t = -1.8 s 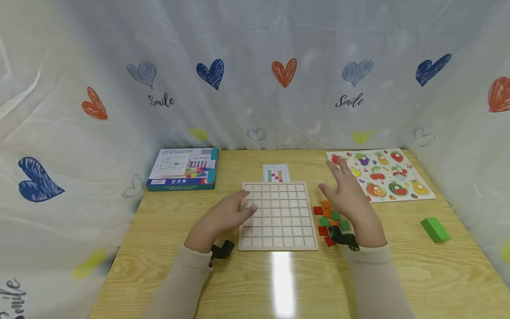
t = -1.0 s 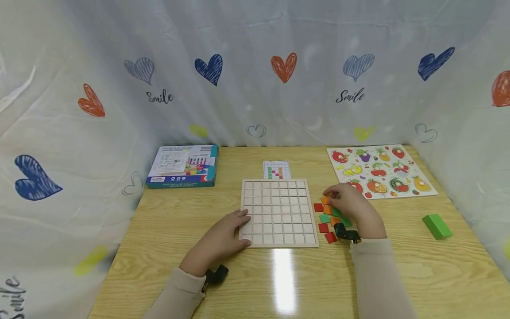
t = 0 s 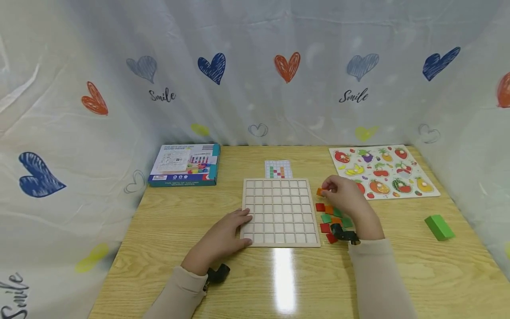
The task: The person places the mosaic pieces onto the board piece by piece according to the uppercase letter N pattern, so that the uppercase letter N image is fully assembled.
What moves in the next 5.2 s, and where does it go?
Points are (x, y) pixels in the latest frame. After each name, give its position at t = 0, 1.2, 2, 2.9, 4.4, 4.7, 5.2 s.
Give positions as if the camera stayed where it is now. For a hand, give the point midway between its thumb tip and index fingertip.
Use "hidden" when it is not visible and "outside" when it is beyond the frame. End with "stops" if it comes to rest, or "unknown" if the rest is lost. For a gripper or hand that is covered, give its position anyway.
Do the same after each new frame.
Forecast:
orange square tile: (321, 191) (286, 199) stops
orange square tile: (329, 210) (329, 210) (329, 210) (328, 209) (287, 204) stops
right hand: (319, 192) (285, 197) (313, 186) (327, 210) (288, 202) (286, 205) (287, 206)

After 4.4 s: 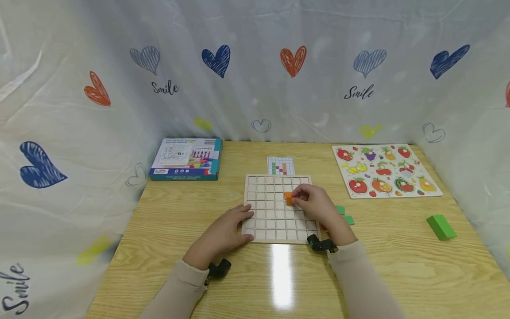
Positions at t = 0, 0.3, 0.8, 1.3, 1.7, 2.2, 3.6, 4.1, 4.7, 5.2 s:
orange square tile: (339, 220) (339, 220) (339, 220) (339, 220) (339, 220) (339, 220) (299, 209) (291, 209) (290, 213) (290, 214)
right hand: (290, 199) (289, 202) (289, 203) (289, 204) (320, 197) (336, 221) (300, 208) (290, 207) (290, 212) (289, 213)

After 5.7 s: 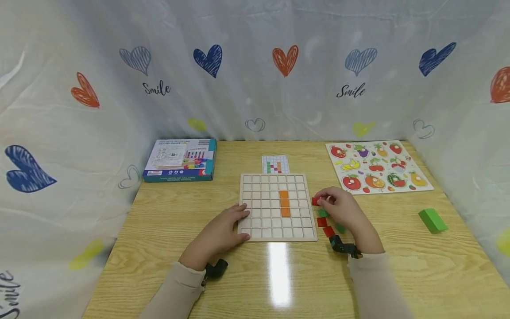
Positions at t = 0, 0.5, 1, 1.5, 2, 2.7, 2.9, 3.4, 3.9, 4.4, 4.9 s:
red square tile: (316, 201) (316, 202) (316, 199) (316, 202) (289, 210) (286, 220) stops
right hand: (315, 201) (318, 205) (315, 200) (316, 200) (290, 208) (287, 219) (287, 220) (287, 220) (288, 219) (323, 219) (319, 224)

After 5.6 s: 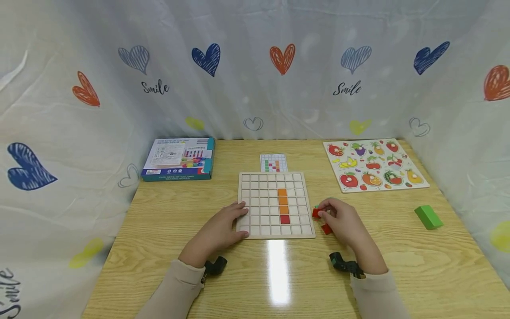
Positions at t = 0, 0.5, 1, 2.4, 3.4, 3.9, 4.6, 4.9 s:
red square tile: (316, 213) (280, 209) (273, 206) stops
red square tile: (326, 229) (326, 229) (326, 229) hidden (327, 226) (309, 214) (264, 196) (264, 199)
right hand: (316, 212) (280, 207) (273, 204) (279, 203) (326, 227) (309, 216) (264, 195) (263, 198)

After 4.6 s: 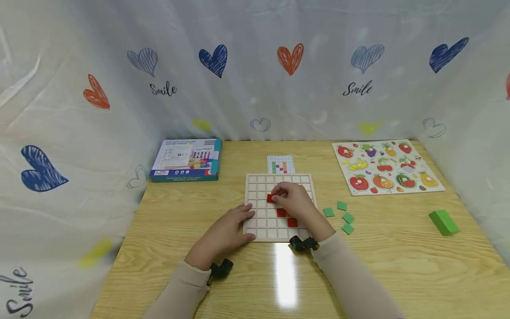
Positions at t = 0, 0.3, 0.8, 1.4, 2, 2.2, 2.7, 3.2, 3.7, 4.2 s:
green square tile: (342, 206) (342, 206) (342, 206) (342, 206) (342, 206) (342, 206) (341, 204) (341, 200) (290, 188) (261, 186)
right hand: (270, 197) (269, 200) (269, 202) (269, 203) (334, 192) (341, 198) (340, 206) (339, 198) (290, 187) (260, 185)

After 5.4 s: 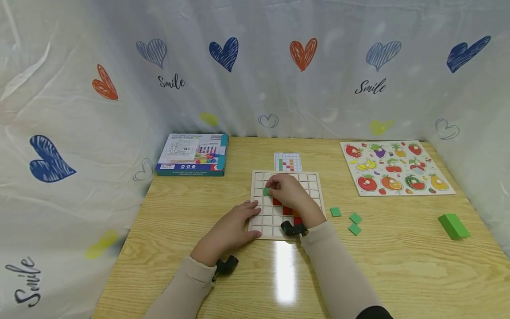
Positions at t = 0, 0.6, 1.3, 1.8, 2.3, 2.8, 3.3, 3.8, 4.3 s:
green square tile: (335, 212) (335, 212) (335, 212) (336, 211) (337, 209) (338, 203) (289, 195) (268, 196) (268, 197)
right hand: (265, 191) (265, 191) (322, 195) (335, 210) (336, 209) (339, 202) (290, 194) (267, 193) (266, 195)

